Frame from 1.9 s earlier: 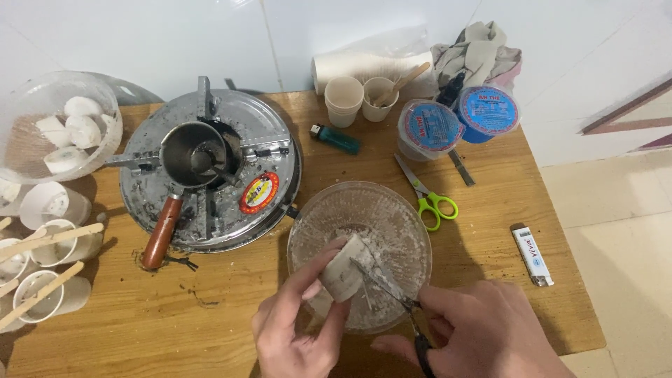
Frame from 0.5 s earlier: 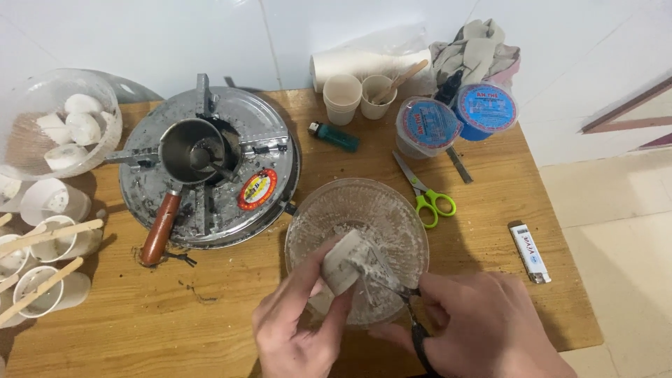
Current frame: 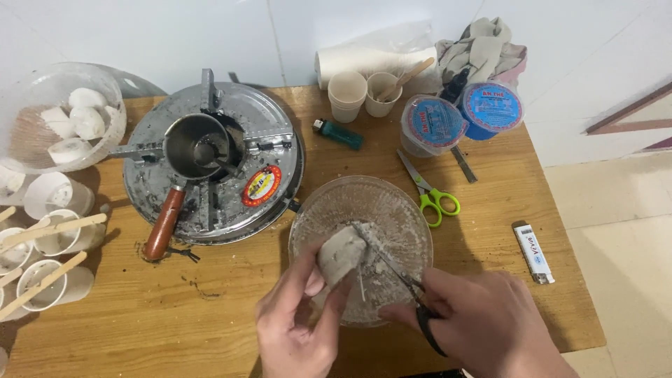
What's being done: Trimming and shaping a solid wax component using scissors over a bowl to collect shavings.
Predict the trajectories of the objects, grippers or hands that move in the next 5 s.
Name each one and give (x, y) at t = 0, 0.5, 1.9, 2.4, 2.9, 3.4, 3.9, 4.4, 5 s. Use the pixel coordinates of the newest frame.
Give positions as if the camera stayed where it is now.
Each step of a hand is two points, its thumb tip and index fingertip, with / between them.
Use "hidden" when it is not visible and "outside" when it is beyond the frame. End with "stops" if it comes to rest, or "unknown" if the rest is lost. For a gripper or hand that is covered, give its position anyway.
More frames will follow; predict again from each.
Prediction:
grayish-white wax candle with wick: (341, 256) (348, 260) (366, 246) (328, 223) (328, 221) (390, 256) (397, 262) (361, 265) (378, 265)
black-handled scissors: (412, 291) (411, 289) (427, 241) (432, 236) (438, 231) (457, 274) (452, 260) (450, 255) (420, 281)
left hand: (349, 279)/(331, 243) (358, 286)/(329, 250) (382, 278)/(371, 253) (348, 241)/(328, 225) (348, 242)/(330, 204) (383, 282)/(377, 237) (392, 285)/(378, 245) (358, 288)/(353, 244) (356, 275)/(370, 240)
right hand: (391, 311)/(443, 308) (384, 325)/(448, 313) (441, 237)/(465, 241) (459, 229)/(476, 228) (462, 237)/(491, 220) (427, 295)/(460, 264) (438, 282)/(458, 271) (440, 294)/(458, 255) (441, 316)/(402, 257)

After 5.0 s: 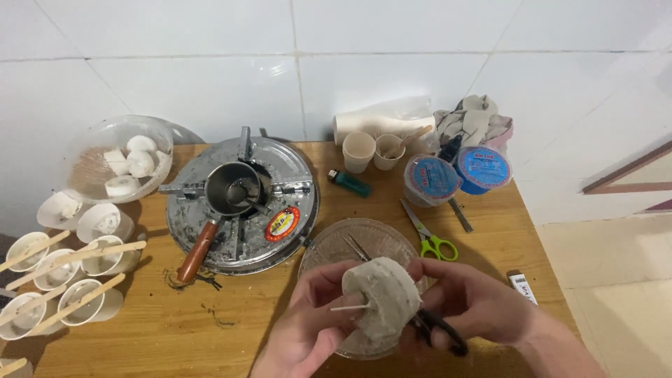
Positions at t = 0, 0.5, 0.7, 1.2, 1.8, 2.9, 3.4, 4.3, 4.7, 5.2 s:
grayish-white wax candle with wick: (382, 296) (401, 311) (396, 308) (354, 283) (364, 290) (379, 295) (372, 298) (367, 279) (368, 272) (369, 285)
black-handled scissors: (418, 313) (435, 343) (435, 340) (440, 330) (416, 310) (421, 324) (414, 334) (418, 320) (419, 319) (425, 334)
left hand: (363, 302)/(375, 274) (379, 321)/(388, 281) (373, 314)/(388, 276) (357, 314)/(346, 269) (369, 315)/(350, 278) (375, 308)/(366, 276) (368, 309)/(360, 286) (357, 297)/(365, 276) (356, 289)/(364, 268) (353, 302)/(363, 280)
right hand: (435, 343)/(403, 292) (411, 345)/(393, 329) (412, 349)/(406, 346) (425, 367)/(431, 336) (438, 339)/(440, 301) outside/(436, 326) outside/(459, 377) outside/(446, 333) (403, 370)/(458, 347) (404, 373)/(468, 364)

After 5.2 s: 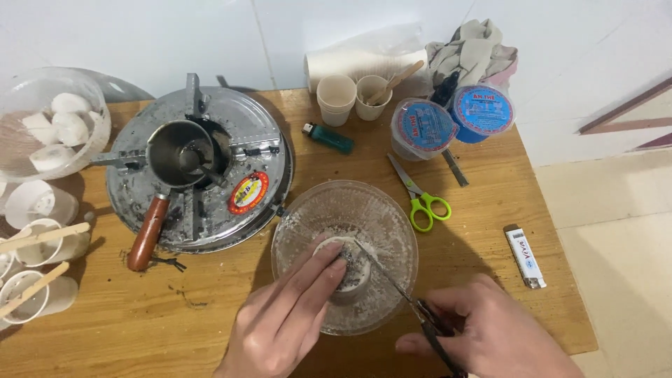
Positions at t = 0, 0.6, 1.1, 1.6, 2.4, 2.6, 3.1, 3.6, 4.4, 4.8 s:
grayish-white wax candle with wick: (346, 269) (349, 273) (343, 274) (346, 285) (319, 268) (329, 273) (341, 276) (331, 270) (348, 276) (332, 271)
black-handled scissors: (415, 307) (410, 306) (418, 312) (399, 308) (397, 319) (401, 315) (399, 313) (399, 310) (403, 313) (403, 317)
left hand: (328, 291)/(339, 264) (334, 296)/(346, 273) (337, 290)/(335, 270) (329, 305)/(330, 271) (319, 275)/(306, 257) (333, 277)/(312, 258) (340, 284)/(325, 259) (326, 277)/(316, 256) (333, 289)/(335, 267) (321, 279)/(319, 259)
right hand: (392, 349)/(462, 338) (398, 361)/(458, 338) (407, 367)/(453, 336) (373, 372)/(416, 324) (374, 353)/(436, 351) (374, 361)/(440, 353) (366, 370)/(415, 333) (371, 340)/(428, 343) (372, 358)/(439, 343) (373, 349)/(442, 353)

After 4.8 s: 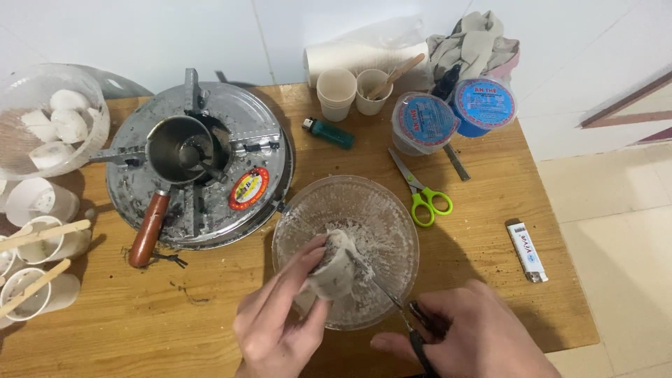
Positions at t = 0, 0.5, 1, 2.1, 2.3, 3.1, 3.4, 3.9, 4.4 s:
grayish-white wax candle with wick: (333, 267) (346, 276) (352, 277) (333, 273) (329, 275) (356, 297) (353, 296) (352, 289) (341, 286)
black-handled scissors: (404, 312) (402, 307) (405, 310) (429, 306) (421, 298) (421, 309) (424, 314) (415, 310) (418, 318)
left hand: (322, 275)/(320, 255) (337, 279)/(329, 261) (334, 292)/(337, 267) (339, 289)/(317, 256) (343, 296)/(320, 255) (355, 327)/(359, 277) (353, 324)/(362, 287) (350, 317)/(355, 274) (340, 316)/(345, 273)
right hand: (375, 344)/(444, 347) (376, 366)/(440, 336) (373, 367)/(442, 345) (385, 353)/(449, 339) (384, 362)/(444, 315) (399, 370)/(462, 333) (396, 364)/(462, 337) (391, 367)/(443, 332) (395, 363)/(460, 345)

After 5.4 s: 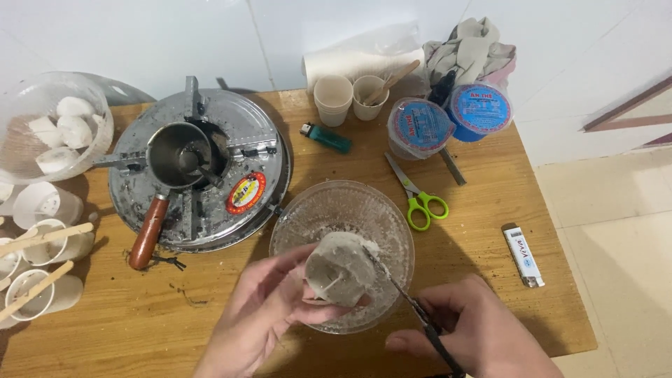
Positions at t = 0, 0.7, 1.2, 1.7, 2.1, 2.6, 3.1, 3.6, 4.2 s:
grayish-white wax candle with wick: (340, 269) (341, 276) (339, 273) (331, 257) (351, 264) (344, 260) (337, 261) (349, 263) (338, 260)
black-handled scissors: (414, 306) (403, 313) (390, 314) (388, 317) (396, 305) (392, 314) (390, 316) (394, 310) (386, 308)
left hand: (309, 296)/(328, 251) (332, 250)/(349, 285) (300, 227)/(346, 261) (284, 214)/(328, 249) (300, 225)/(345, 245) (284, 220)/(345, 247) (283, 226)/(334, 252) (300, 232)/(339, 251) (292, 232)/(332, 246)
right hand: (383, 341)/(445, 340) (374, 356)/(440, 343) (355, 350)/(417, 348) (355, 350)/(421, 354) (358, 336)/(420, 344) (351, 355)/(407, 348) (355, 344)/(422, 352) (357, 343)/(420, 347) (347, 348)/(410, 343)

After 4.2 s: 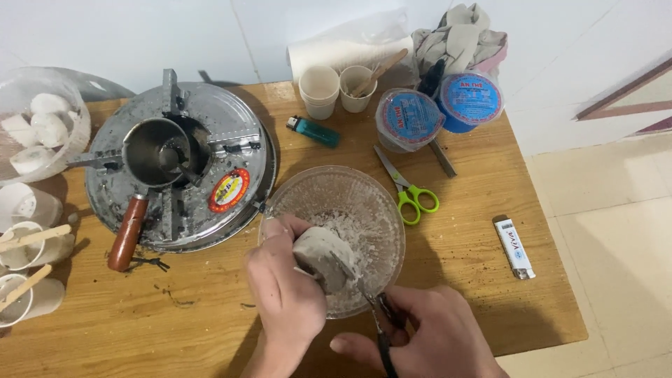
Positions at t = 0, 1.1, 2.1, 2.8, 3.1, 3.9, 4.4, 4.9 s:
grayish-white wax candle with wick: (323, 259) (320, 246) (330, 253) (327, 254) (329, 255) (322, 247) (330, 244) (331, 250)
black-handled scissors: (375, 306) (382, 310) (376, 300) (382, 307) (380, 305) (380, 299) (384, 294) (376, 295)
left hand: (274, 232)/(317, 244) (273, 219)/(318, 237) (285, 229)/(325, 237) (277, 221)/(325, 241) (275, 225)/(331, 243) (270, 215)/(328, 242) (279, 214)/(326, 246) (277, 214)/(329, 246)
right hand: (336, 347)/(399, 340) (345, 333)/(416, 340) (334, 342)/(389, 330) (355, 344)/(413, 341) (340, 346)/(401, 333) (341, 333)/(405, 333) (346, 320)/(411, 329) (333, 331)/(396, 325)

